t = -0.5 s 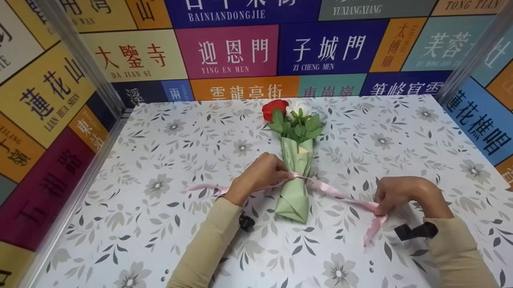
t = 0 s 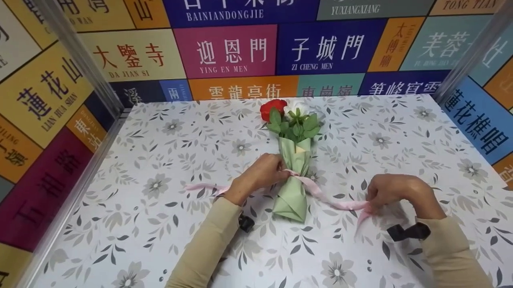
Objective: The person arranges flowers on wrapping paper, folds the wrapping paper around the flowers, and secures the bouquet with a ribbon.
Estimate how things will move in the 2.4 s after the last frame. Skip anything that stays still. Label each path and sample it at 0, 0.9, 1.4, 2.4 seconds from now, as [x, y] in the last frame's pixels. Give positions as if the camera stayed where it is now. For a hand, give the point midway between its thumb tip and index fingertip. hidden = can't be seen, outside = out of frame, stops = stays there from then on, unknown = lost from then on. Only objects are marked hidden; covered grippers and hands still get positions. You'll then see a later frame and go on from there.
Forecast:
left hand: [290, 170] [291, 162] [288, 165] [278, 170]
right hand: [373, 205] [296, 165] [304, 166] [342, 175]

